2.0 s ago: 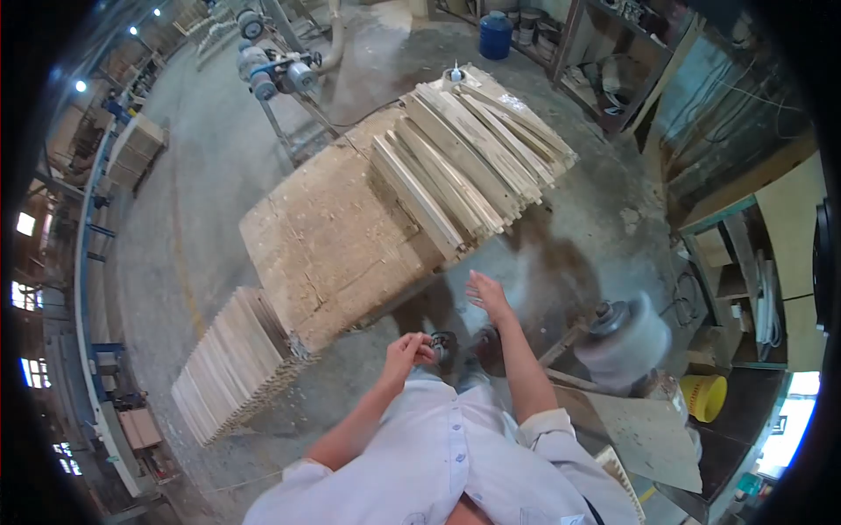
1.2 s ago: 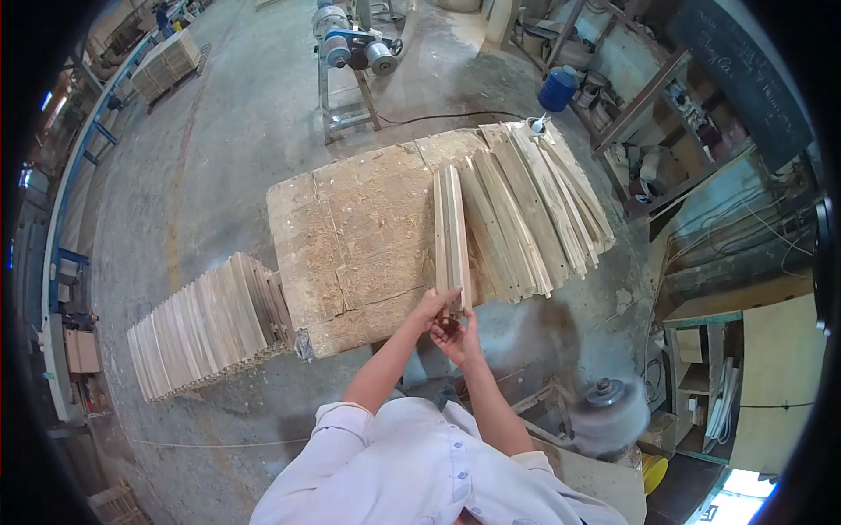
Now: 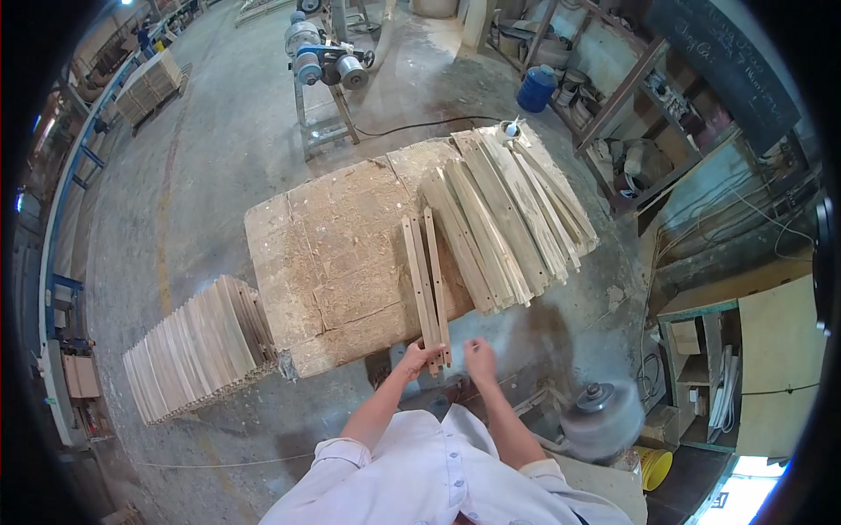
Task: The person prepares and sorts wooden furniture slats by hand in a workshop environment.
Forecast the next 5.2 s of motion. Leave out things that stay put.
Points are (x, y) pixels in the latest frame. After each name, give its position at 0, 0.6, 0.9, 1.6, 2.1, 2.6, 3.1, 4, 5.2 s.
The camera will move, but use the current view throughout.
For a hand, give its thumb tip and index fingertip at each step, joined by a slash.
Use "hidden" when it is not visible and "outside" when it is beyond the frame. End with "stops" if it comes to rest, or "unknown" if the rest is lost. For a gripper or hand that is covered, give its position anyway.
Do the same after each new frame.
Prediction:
bundle of wooden slats: (426, 289) (412, 299) (410, 305) (411, 297) (411, 299) (417, 314) (573, 408) (600, 446) (598, 454)
single wooden slat: (489, 236) (483, 235) (459, 273) hidden hidden hidden hidden hidden hidden
left hand: (444, 344)/(440, 341) (425, 362)/(422, 358) (426, 365)/(422, 359) (420, 349)/(422, 348) (418, 354)/(419, 355) (420, 356)/(425, 354) (545, 462)/(545, 455) (572, 470)/(566, 468) (579, 460)/(573, 461)
right hand: (468, 338)/(471, 346) (494, 293)/(501, 290) (451, 344)/(460, 340) (424, 356)/(436, 344) (426, 362)/(427, 361) (419, 377)/(419, 373) (521, 476)/(527, 456) (553, 485)/(553, 474) (556, 498)/(564, 490)

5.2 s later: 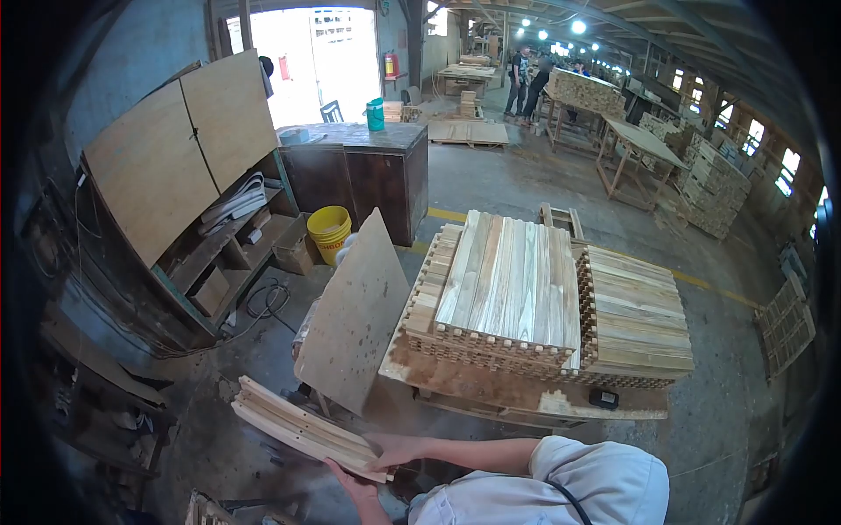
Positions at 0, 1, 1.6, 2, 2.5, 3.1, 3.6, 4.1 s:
left hand: (324, 463)/(336, 445) (338, 450)/(297, 450) (332, 440)/(289, 431) (326, 452)/(325, 447) (329, 447)/(325, 444) (330, 445)/(326, 441) (331, 438)/(295, 430) (317, 423)/(285, 411)
right hand: (367, 472)/(360, 446) (366, 480)/(352, 469) (356, 463)/(352, 469) (366, 467)/(359, 476) (360, 460)/(355, 464) (354, 454)/(352, 460) (344, 444)/(341, 461) (363, 463)/(359, 466)

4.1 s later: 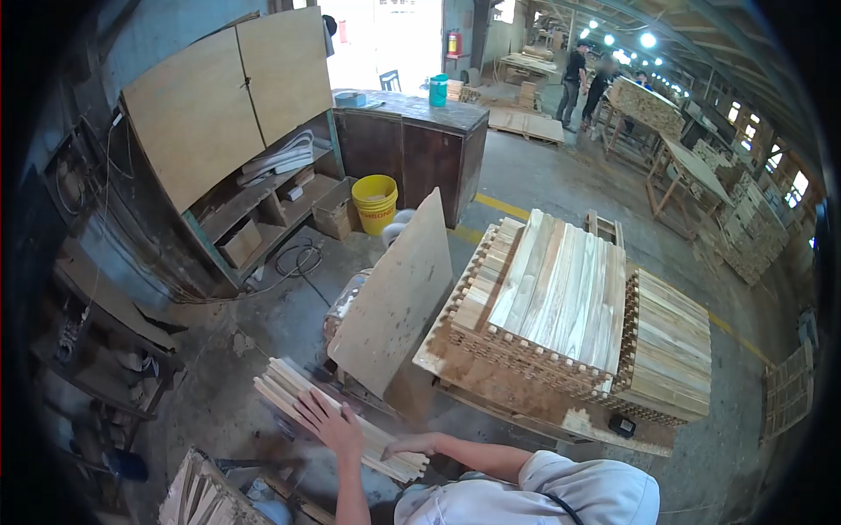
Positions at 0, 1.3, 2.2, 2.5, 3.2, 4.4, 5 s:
bundle of wooden slats: (336, 423) (331, 428) (361, 435) (337, 423) (350, 429) (330, 420) (314, 412)
left hand: (343, 407)/(310, 391) (350, 411)/(314, 405) (364, 405)/(328, 397) (336, 392)/(300, 388) (353, 407)/(317, 405) (341, 387)/(302, 381) (324, 390)/(286, 380)
right hand: (383, 455)/(375, 454) (391, 460)/(387, 455) (405, 457)/(396, 470) (378, 444)/(372, 452) (397, 458)/(391, 460) (381, 438)/(371, 458) (360, 439)/(358, 442)

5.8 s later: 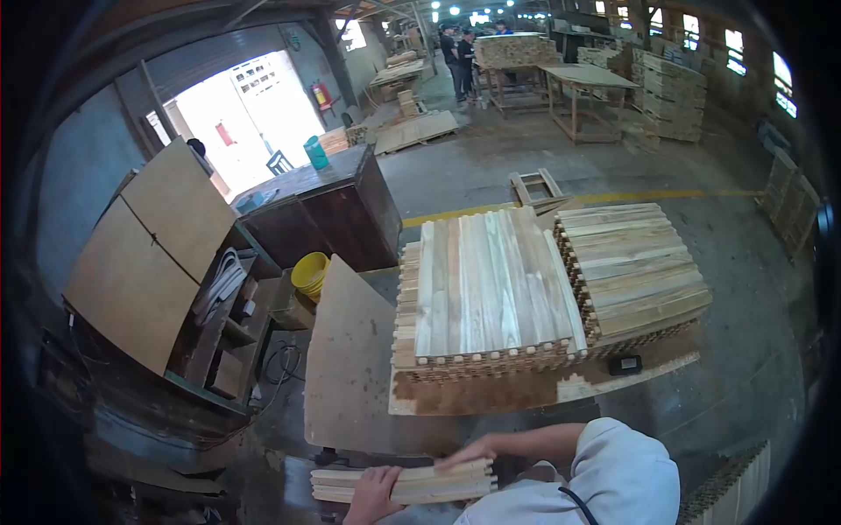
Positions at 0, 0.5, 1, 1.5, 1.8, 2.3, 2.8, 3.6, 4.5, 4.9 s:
bundle of wooden slats: (405, 486) (337, 366) (379, 406) (364, 495) (347, 493) (363, 496) (342, 498) (327, 485) (334, 489) (384, 498)
left hand: (408, 508)/(398, 468) (383, 379)/(335, 366) (394, 401)/(355, 401) (364, 487)/(343, 500) (359, 487)/(322, 490) (354, 483)/(320, 485) (338, 481)/(307, 483) (311, 463)/(284, 464) (319, 476)/(293, 480) (377, 485)/(343, 491)
right hand: (435, 464)/(440, 481) (534, 468)/(536, 468) (468, 447)/(468, 408) (431, 508)/(420, 497) (395, 508)/(397, 511) (417, 508)/(418, 505) (399, 505)/(403, 504) (363, 495)/(368, 512) (381, 502)/(384, 500) (443, 507)/(444, 505)

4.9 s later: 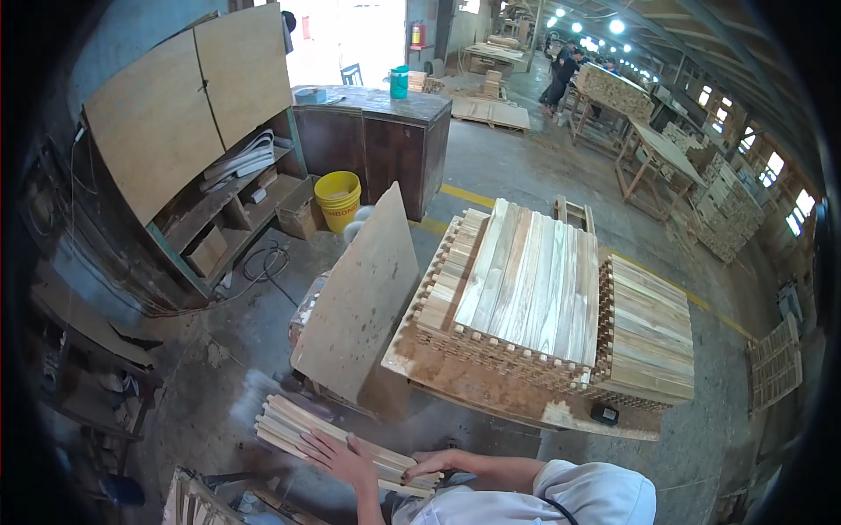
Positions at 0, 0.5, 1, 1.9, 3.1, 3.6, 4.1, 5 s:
bundle of wooden slats: (347, 453) (298, 423) (325, 444) (374, 429) (536, 314) (536, 305) (539, 308) (546, 300)
left hand: (347, 437)/(310, 432) (294, 390)/(260, 382) (327, 409)/(287, 409) (322, 417)/(330, 406) (454, 260)/(451, 254) (460, 268)/(451, 258) (480, 268)/(477, 261) (494, 263)/(495, 265)
right hand: (404, 482)/(398, 479) (342, 443)/(339, 461) (381, 463)/(377, 482) (455, 466)/(443, 468) (598, 308)/(582, 336) (611, 306)/(601, 328) (608, 313)/(599, 330) (568, 335)/(563, 310)

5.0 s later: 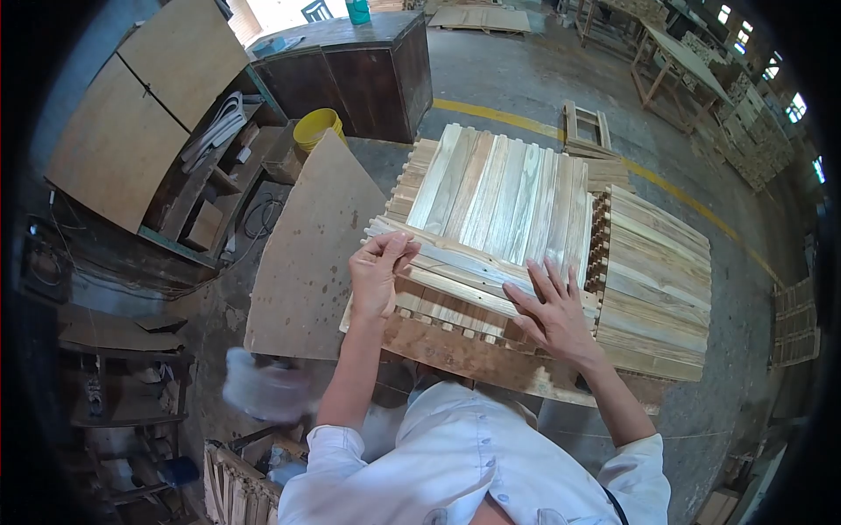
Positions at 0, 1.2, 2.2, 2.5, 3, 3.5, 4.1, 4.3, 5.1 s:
bundle of wooden slats: (480, 277) (495, 203) (478, 159) (389, 122) (376, 209) (403, 206) (402, 213) (402, 212) (414, 209)
left hand: (399, 237)/(404, 236) (445, 287)/(439, 245) (505, 282)/(487, 226) (370, 220)/(364, 190) (374, 200)/(381, 209) (403, 198)/(406, 211) (402, 196)/(401, 209) (402, 197)/(402, 209) (410, 205)/(410, 203)
right hand: (516, 321)/(511, 286) (512, 280)/(545, 186) (509, 283)/(534, 197) (523, 260)/(540, 206) (487, 281)/(512, 241) (486, 280)/(512, 240) unknown

